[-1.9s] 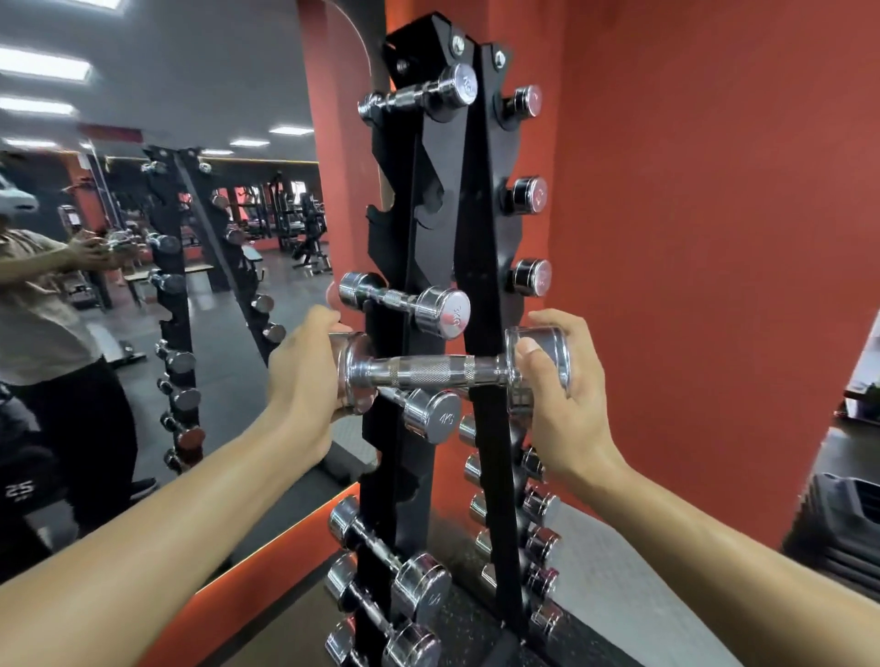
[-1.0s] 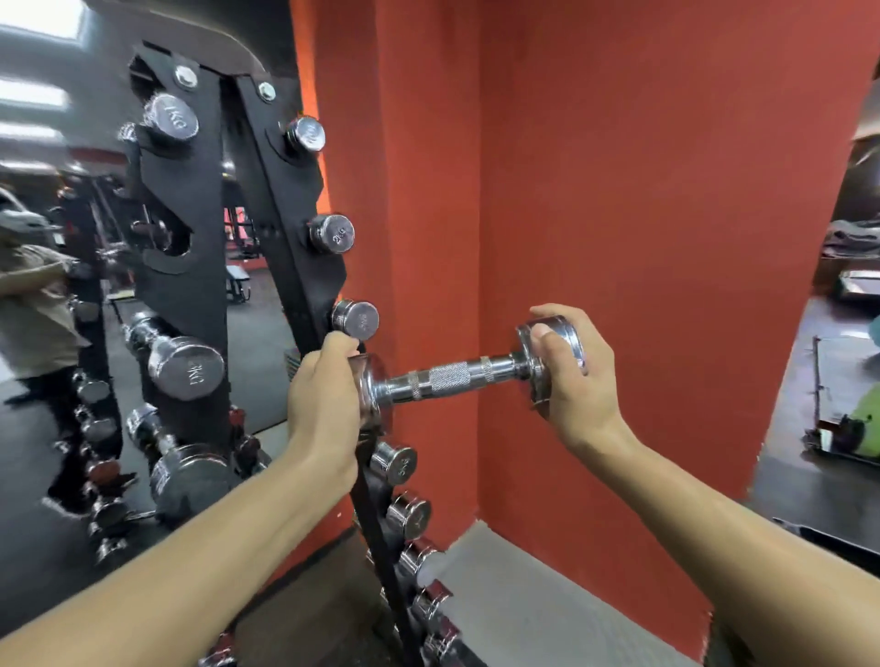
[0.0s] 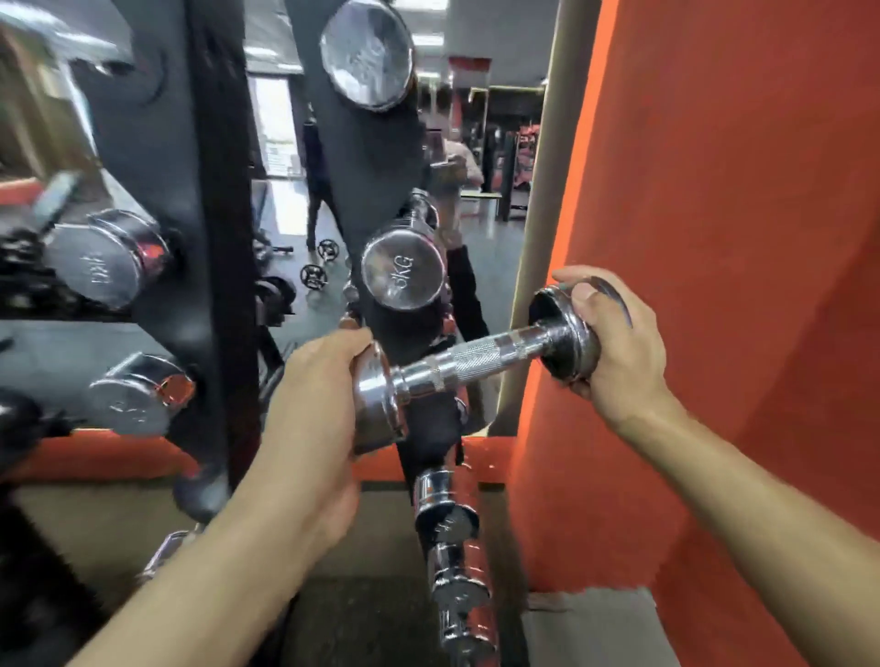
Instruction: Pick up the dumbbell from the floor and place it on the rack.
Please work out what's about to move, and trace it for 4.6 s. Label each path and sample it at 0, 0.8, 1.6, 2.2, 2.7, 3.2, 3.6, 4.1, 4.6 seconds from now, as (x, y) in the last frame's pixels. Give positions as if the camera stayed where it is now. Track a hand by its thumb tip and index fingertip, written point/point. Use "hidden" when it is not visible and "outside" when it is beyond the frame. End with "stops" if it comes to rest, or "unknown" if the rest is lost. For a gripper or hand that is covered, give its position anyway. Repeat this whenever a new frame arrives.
medium chrome dumbbell: (474, 360) (430, 353) (430, 376) stops
left hand: (381, 338)/(399, 360) (405, 351)/(407, 368) (389, 348)/(400, 325) (379, 507)/(350, 476) unknown
right hand: (579, 288)/(550, 279) (442, 281)/(422, 310) (440, 248)/(432, 248) (564, 175)/(610, 166) unknown

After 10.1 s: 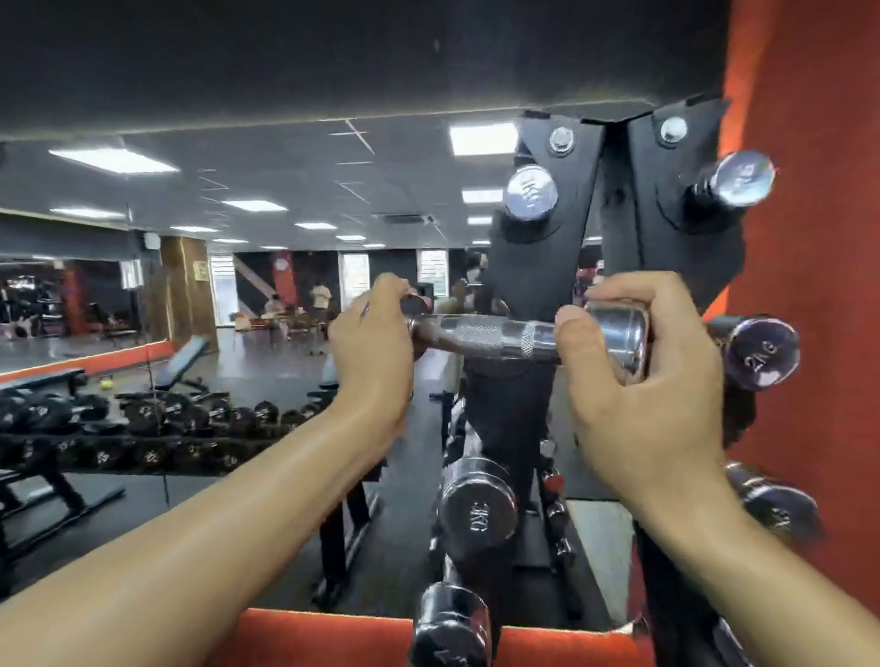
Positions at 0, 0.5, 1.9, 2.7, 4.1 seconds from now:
small chrome 2 kg dumbbell: (484, 336) (487, 328) (502, 351) stops
left hand: (410, 281)/(413, 302) (458, 275)/(462, 286) (406, 338)/(387, 324) unknown
right hand: (573, 308)/(593, 310) (477, 317)/(513, 317) (559, 304)/(613, 299) unknown

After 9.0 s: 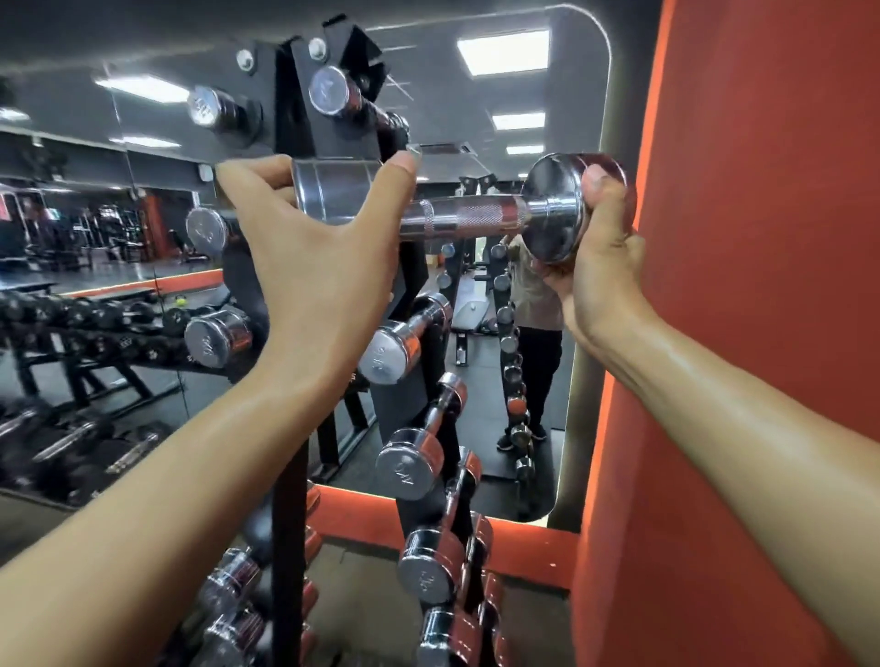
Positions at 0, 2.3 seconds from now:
chrome 5 kg dumbbell: (465, 217) (108, 453)
left hand: (409, 145)/(303, 171) (80, 397)/(85, 414)
right hand: (569, 156)/(548, 216) (143, 453)/(181, 449)

